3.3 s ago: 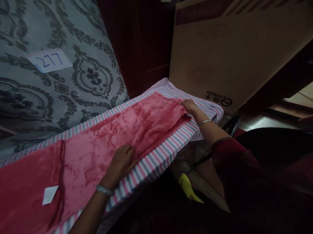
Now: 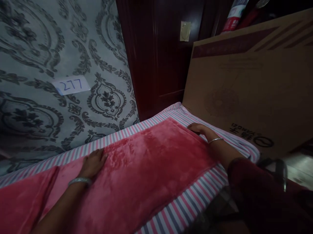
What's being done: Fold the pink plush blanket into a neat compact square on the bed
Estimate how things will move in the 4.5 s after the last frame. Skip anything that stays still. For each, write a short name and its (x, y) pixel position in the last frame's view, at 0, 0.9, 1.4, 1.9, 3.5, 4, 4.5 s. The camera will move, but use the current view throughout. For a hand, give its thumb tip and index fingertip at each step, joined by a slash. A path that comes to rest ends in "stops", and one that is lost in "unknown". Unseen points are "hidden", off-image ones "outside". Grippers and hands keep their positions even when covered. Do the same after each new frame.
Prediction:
pink plush blanket: (105, 182) (109, 182) (109, 177) (110, 177) (100, 190) (104, 194) (102, 193)
left hand: (105, 154)/(104, 151) (110, 146)/(108, 151) (109, 147)/(108, 151) (108, 145)/(107, 151) (109, 145)/(104, 151) (116, 183)/(119, 167) (137, 224)/(140, 199)
right hand: (186, 131)/(187, 133) (175, 122)/(174, 123) (175, 122)/(174, 124) (172, 122)/(173, 119) (184, 131)/(188, 131) unknown

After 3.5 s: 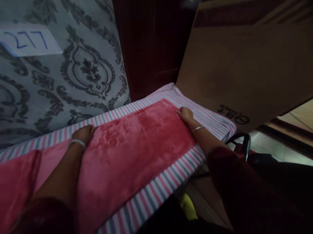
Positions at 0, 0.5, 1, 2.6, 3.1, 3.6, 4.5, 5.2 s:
pink plush blanket: (95, 168) (101, 171) (97, 170) (110, 165) (109, 164) (103, 168) (101, 167) (105, 165)
left hand: (99, 126)/(94, 132) (112, 161)/(113, 146) (138, 190)/(138, 171) (62, 209)/(66, 190) (96, 164)/(90, 151) (85, 152)/(80, 144) (120, 125)/(118, 121) (125, 113)/(122, 118)

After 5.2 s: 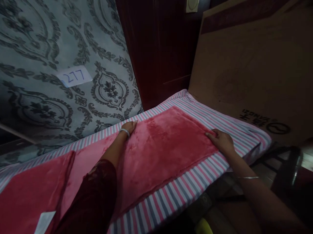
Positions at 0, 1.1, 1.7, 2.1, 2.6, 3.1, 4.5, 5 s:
pink plush blanket: (117, 169) (121, 148) (134, 139) (137, 137) (138, 136) (131, 141) (120, 166) (110, 177)
left hand: (137, 122)/(134, 127) (163, 110)/(161, 112) (169, 105)/(168, 107) (172, 105)/(169, 108) (170, 105)/(169, 108) (174, 108)/(172, 103) (166, 132)/(166, 123) (148, 192)/(153, 182)
right hand: (205, 133)/(208, 135) (209, 130)/(209, 128) (214, 128)/(212, 131) (211, 130)/(208, 133) (214, 128)/(219, 135) (214, 130)/(214, 129) (213, 132)/(212, 131) (214, 132)/(213, 131)

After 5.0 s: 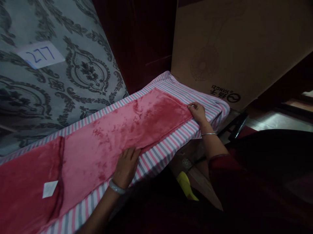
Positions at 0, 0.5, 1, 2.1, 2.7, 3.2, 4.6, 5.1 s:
pink plush blanket: (100, 146) (94, 154) (92, 159) stops
left hand: (136, 157)/(140, 150) (132, 159)/(135, 158) (126, 177)/(123, 161) (113, 170)/(116, 156) (86, 146)/(83, 140) (88, 146)/(84, 140) (94, 150)/(88, 144) (91, 148)/(86, 142)
right hand: (188, 107)/(188, 107) (187, 109)/(188, 107) (177, 115)/(176, 106) (151, 120)/(152, 112) (111, 147)/(105, 139) (153, 115)/(154, 109) unknown

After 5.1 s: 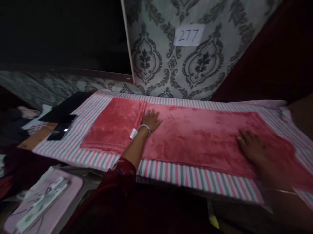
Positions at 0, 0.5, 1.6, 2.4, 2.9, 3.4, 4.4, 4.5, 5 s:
left hand: (162, 121)/(159, 113) (164, 121)/(162, 114) (158, 146)/(159, 135) (146, 117)/(146, 110) (146, 118)/(145, 111) (145, 119)/(145, 112) (144, 116)/(145, 110) (144, 116)/(145, 110) unknown

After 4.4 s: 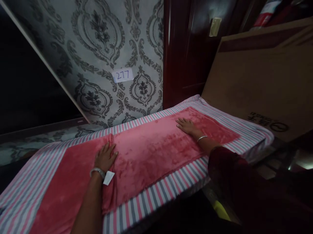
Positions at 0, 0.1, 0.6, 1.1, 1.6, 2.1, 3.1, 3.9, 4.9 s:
pink plush blanket: (139, 155) (139, 155) (139, 155) (139, 155) (139, 155) (139, 155) (146, 142) (145, 144) (149, 140)
right hand: (177, 125)/(175, 121) (180, 125)/(179, 120) (193, 127)/(192, 122) unknown

